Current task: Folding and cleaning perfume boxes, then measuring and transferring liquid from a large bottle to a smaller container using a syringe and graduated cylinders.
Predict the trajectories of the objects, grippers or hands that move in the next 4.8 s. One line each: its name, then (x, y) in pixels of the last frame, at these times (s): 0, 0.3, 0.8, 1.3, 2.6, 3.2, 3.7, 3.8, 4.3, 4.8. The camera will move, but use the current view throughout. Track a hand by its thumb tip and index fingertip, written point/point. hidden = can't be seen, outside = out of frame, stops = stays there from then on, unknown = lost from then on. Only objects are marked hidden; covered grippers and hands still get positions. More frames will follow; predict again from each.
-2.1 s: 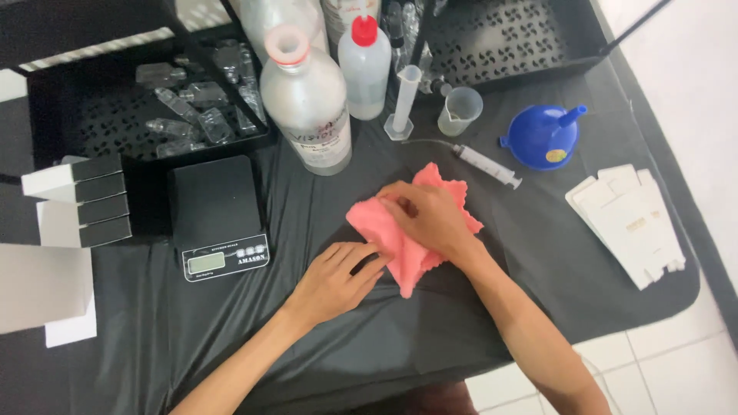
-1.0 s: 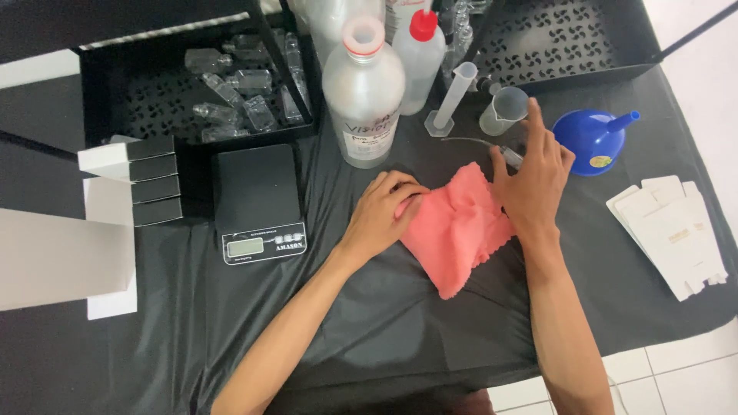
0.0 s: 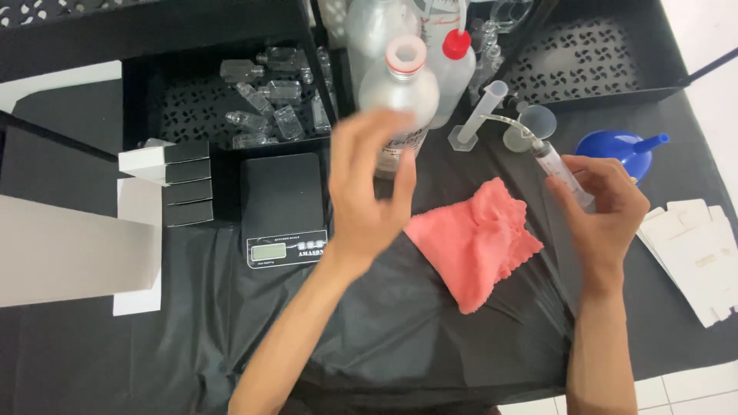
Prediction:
plastic syringe with tube: (563, 175) (575, 153) outside (476, 15) (451, 34) (473, 50) (485, 58) (486, 59) (474, 46) (400, 114)
large silver labelled bottle: (400, 104) (415, 108) (413, 102) (412, 104) (403, 106) (412, 94) (412, 93) (410, 97) (396, 107) (376, 154)
white bottle cap with red ring: (406, 54) (406, 54) (414, 50) (414, 53) (412, 48) (420, 48) (422, 51) (423, 54) (401, 88) (350, 157)
left hand: (408, 151)/(412, 121) (426, 67)/(417, 22) (436, 52)/(422, 30) (440, 56)/(413, 41) (439, 203)/(432, 188) (423, 89)/(401, 48) (439, 102)/(413, 62) (438, 105)/(411, 65) (408, 110)/(409, 48) (412, 153)/(401, 162)
right hand: (551, 176)/(564, 165) (558, 148)/(582, 136) (532, 13)/outside (468, 39)/(453, 25) (448, 54)/(428, 38) (400, 60)/(444, 48) (401, 62)/(462, 59) (406, 61)/(465, 58) (403, 100)/(443, 64) (375, 181)/(345, 104)

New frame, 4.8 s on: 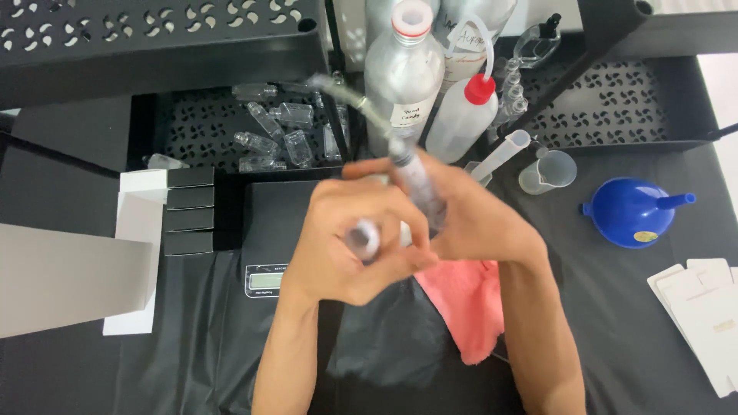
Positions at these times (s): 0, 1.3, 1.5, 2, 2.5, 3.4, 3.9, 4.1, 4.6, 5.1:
plastic syringe with tube: (417, 184) (466, 143) (475, 144) (461, 156) (439, 171) (485, 129) (479, 134) (537, 130) (626, 150) (519, 120)
large silver labelled bottle: (390, 228) (426, 172) (422, 178) (407, 186) (397, 198) (416, 152) (412, 156) (415, 157) (422, 154) (424, 148)
white bottle cap with red ring: (362, 239) (407, 144) (427, 146) (410, 165) (387, 185) (359, 174) (363, 175) (366, 175) (379, 173) (412, 187)
left hand: (433, 248)/(418, 251) (396, 169)/(400, 102) (410, 160)/(404, 105) (410, 182)/(418, 133) (435, 174)/(384, 168) (432, 191)/(394, 112) (425, 189)/(391, 113) (426, 199)/(393, 111) (438, 182)/(409, 98) (436, 169)/(442, 121)
right hand: (387, 259)/(358, 168) (393, 197)/(434, 153) (402, 206)/(419, 127) (413, 208)/(435, 167) (395, 223)/(394, 147) (406, 166)/(442, 102) (422, 159)/(451, 96) (520, 137)/(534, 133) (591, 153)/(629, 131) (505, 115)/(590, 68)

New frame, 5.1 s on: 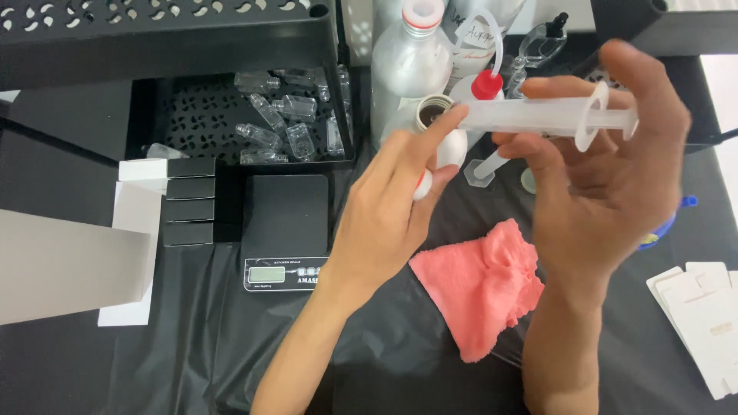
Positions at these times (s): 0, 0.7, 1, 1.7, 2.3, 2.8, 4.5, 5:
plastic syringe with tube: (536, 116) (502, 119) (494, 117) (506, 125) (507, 123) (467, 82) (470, 72) (469, 72)
left hand: (446, 165)/(456, 116) (414, 166)/(479, 129) (406, 176)/(480, 125) (398, 183)/(479, 134) (398, 190)/(476, 129) (431, 171)/(480, 116) (413, 181)/(469, 115) (414, 182)/(471, 115)
right hand: (522, 111)/(614, 64) (507, 173)/(482, 115) (515, 189)/(509, 88) (549, 252)/(564, 102) (517, 233)/(567, 89) (489, 75)/(467, 32) unknown

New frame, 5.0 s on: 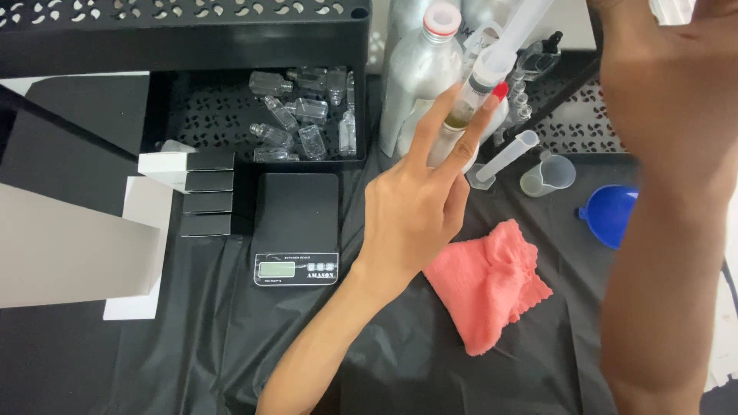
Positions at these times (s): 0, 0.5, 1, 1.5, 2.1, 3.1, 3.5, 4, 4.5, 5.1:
plastic syringe with tube: (489, 71) (488, 74) (563, 55) (707, 136) (606, 217) (553, 233) (530, 236) (524, 239) (514, 241) (512, 239)
large silver labelled bottle: (447, 150) (447, 150) (443, 165) (443, 165) (443, 165) (443, 165) (443, 165) (443, 165) (443, 165) (435, 160)
white bottle cap with red ring: hidden hidden (441, 184) (438, 142) (474, 103) (473, 114) (466, 115) (465, 116) (472, 113) (448, 103)
left hand: (433, 172)/(492, 108) (436, 171)/(491, 110) (467, 181)/(451, 88) (463, 150)/(443, 98) (501, 128)/(516, 81) (477, 142)/(477, 138) (448, 144)/(511, 92) (495, 141)/(476, 136) (470, 129)/(517, 121) (448, 216)/(386, 149)

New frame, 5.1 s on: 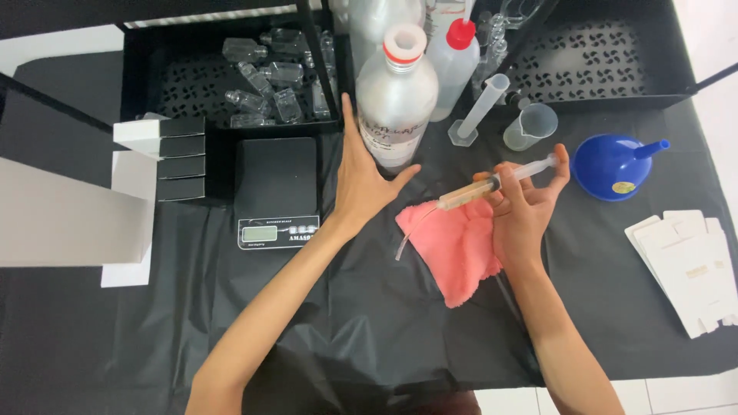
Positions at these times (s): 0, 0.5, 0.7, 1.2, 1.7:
plastic syringe with tube: (484, 187) (478, 187) (477, 190) (510, 187) (572, 178)
left hand: (417, 166)/(345, 97) (418, 156)/(353, 104) (410, 162)/(351, 108) (435, 187)/(443, 163) (534, 147)/(511, 113)
right hand: (502, 170)/(560, 149) (494, 169)/(549, 148) (495, 170)/(550, 149) (537, 163)/(584, 137) (616, 169)/(627, 139)

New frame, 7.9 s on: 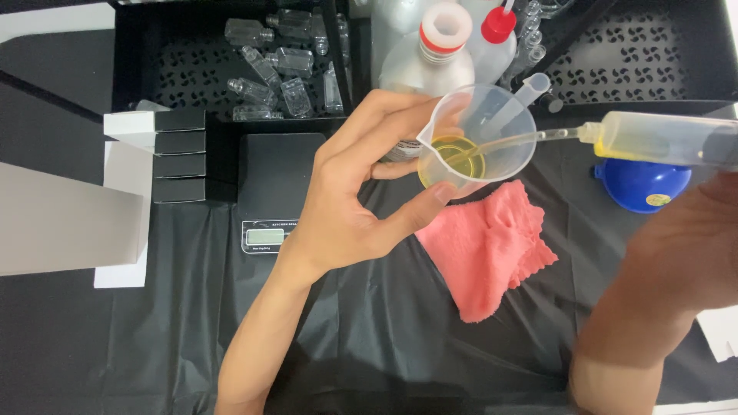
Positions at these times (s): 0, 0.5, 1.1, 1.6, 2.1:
plastic syringe with tube: hidden hidden outside outside (644, 256)
small clear plastic beaker: (474, 141) (477, 143) (486, 149) (525, 178) (527, 203)
left hand: (449, 183)/(454, 102) (451, 186)/(451, 106) (471, 186)/(472, 130) (513, 212)/(524, 157) (523, 226)/(525, 182)

